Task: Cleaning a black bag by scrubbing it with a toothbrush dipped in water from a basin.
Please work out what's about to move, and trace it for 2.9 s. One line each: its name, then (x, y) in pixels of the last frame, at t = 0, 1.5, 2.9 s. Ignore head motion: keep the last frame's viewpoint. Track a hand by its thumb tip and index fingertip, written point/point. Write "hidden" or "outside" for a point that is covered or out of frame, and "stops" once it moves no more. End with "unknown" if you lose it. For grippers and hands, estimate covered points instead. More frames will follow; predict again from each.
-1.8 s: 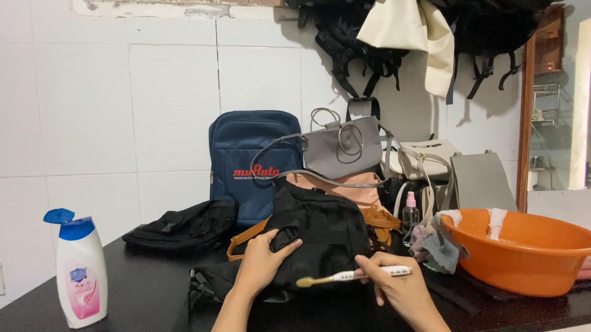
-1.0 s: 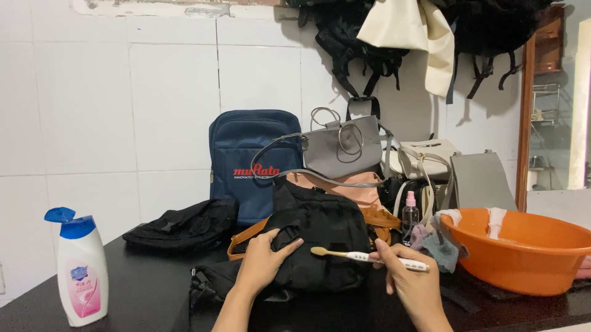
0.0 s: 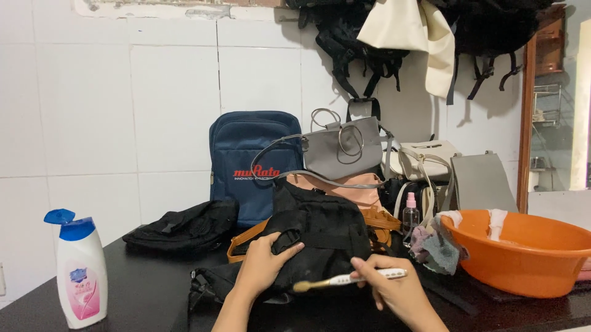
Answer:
white toothbrush: (351, 279) (379, 274) (381, 278)
right hand: (355, 262)/(352, 280) (394, 245)/(381, 265) (395, 244)/(387, 273)

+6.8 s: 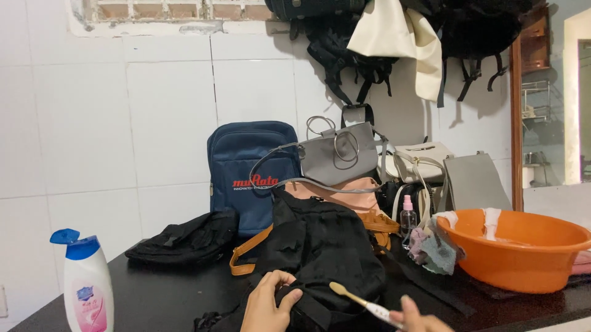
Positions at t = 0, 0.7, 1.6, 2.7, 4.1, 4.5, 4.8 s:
white toothbrush: (373, 308) (491, 214) (482, 199) (503, 192) (490, 219) (502, 193) (454, 200)
black fabric backpack: (319, 260) (318, 257) (318, 255) (319, 258) (313, 249) (313, 248) (317, 245)
left hand: (299, 288)/(296, 285) (299, 286)/(294, 286) (299, 286)/(294, 285) (296, 287)/(294, 287) (290, 250)/(288, 251) (291, 252)/(287, 252) (290, 248)/(287, 247)
right hand: (405, 294)/(390, 316) (477, 204)/(494, 225) (470, 181)/(483, 204) (501, 163)/(499, 189) (478, 195)/(485, 220) (505, 170)/(500, 194) (468, 177)/(455, 193)

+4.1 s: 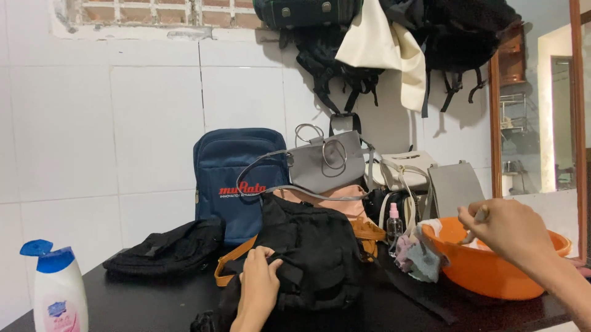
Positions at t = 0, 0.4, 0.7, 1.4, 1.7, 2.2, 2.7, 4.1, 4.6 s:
white toothbrush: (475, 228) (486, 203) (440, 209) (363, 261) (357, 258) (361, 263) (345, 272) (349, 295) (350, 295)
left hand: (279, 259)/(276, 260) (280, 262)/(276, 261) (279, 257)/(275, 256) (282, 266)/(281, 264) (278, 260)/(277, 260) (279, 260)/(278, 257) (282, 250)/(281, 247) (277, 258)/(277, 257) (279, 260)/(278, 260)
right hand: (463, 205)/(469, 228) (488, 181)/(484, 203) (453, 187)/(441, 203) (379, 237)/(366, 256) (369, 233)/(358, 261) (371, 239)/(361, 259) (354, 256)/(350, 279) (357, 279)/(356, 313) (357, 278)/(361, 311)

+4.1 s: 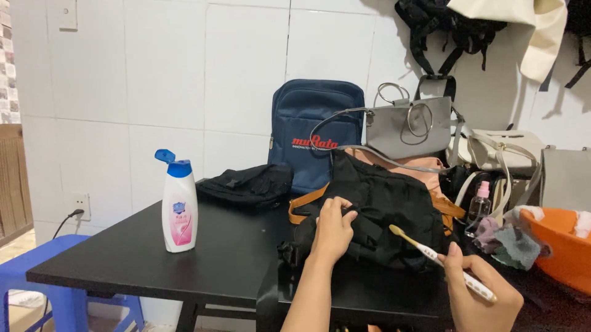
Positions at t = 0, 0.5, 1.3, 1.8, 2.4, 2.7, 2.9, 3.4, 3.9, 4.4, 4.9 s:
white toothbrush: (438, 259) (437, 260) (435, 260) (462, 272) (469, 277) (440, 265) (471, 271) (443, 259) (460, 262) (488, 270) (456, 246)
left hand: (352, 213)/(351, 211) (353, 214)/(352, 215) (355, 218)/(353, 216) (356, 219)/(355, 218) (356, 220)/(355, 220) (356, 220)/(354, 220) (357, 221)/(354, 218) (356, 221)/(354, 220) (359, 222)/(356, 220) (359, 222)/(357, 222) (363, 226)/(357, 230)
right hand: (451, 246)/(443, 277) (449, 246)/(446, 277) (447, 240)/(443, 274) (466, 264)/(463, 296) (476, 263)/(465, 288) (444, 253)/(451, 281) (478, 257)/(465, 278) (449, 243)/(445, 275) (471, 245)/(457, 264) (505, 250)/(485, 267) (473, 229)/(455, 250)

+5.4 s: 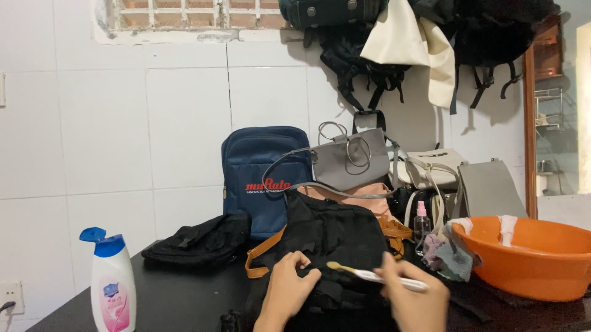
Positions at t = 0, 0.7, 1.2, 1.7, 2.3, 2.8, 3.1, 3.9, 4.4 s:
white toothbrush: (376, 277) (409, 291) (420, 274) (430, 268) (401, 302) (407, 313) (364, 300) (345, 287) (335, 274)
black fabric backpack: (330, 257) (332, 257) (332, 258) (331, 258) (333, 261) (330, 267) stops
left hand: (316, 270)/(304, 273) (317, 271)/(303, 275) (315, 271)/(301, 273) (315, 271)/(301, 273) (318, 276)/(308, 277) (311, 324)/(313, 309) (313, 327)/(312, 316) (314, 330)/(314, 326) (314, 326)/(315, 324)
right hand: (386, 258)/(376, 280) (420, 270)/(407, 303) (434, 251)/(423, 274) (441, 246)/(429, 269) (405, 281)/(406, 315) (414, 291)/(411, 330) (371, 279)/(362, 304) (352, 266)/(357, 302) (339, 247)/(333, 275)

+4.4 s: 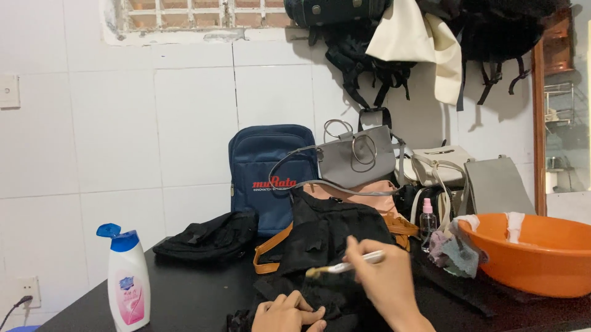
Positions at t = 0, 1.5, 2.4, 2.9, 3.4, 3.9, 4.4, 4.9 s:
white toothbrush: (344, 267) (361, 296) (445, 264) (511, 232) (516, 217) (510, 213) (491, 220) (385, 253)
black fabric backpack: (337, 263) (349, 257) (354, 258) stops
left hand: (324, 317)/(324, 316) (314, 251)/(307, 256) (321, 238)/(323, 246) (322, 238)/(324, 248) (322, 239)/(326, 247) (322, 238)/(325, 248) (322, 237)/(321, 253) (322, 237)/(320, 252)
right hand: (348, 240)/(343, 268) (367, 289)/(387, 312) (461, 251)/(452, 270) (514, 219)/(524, 245) (511, 194)/(521, 228) (505, 190)/(513, 214) (513, 200)/(497, 217) (397, 226)/(387, 249)

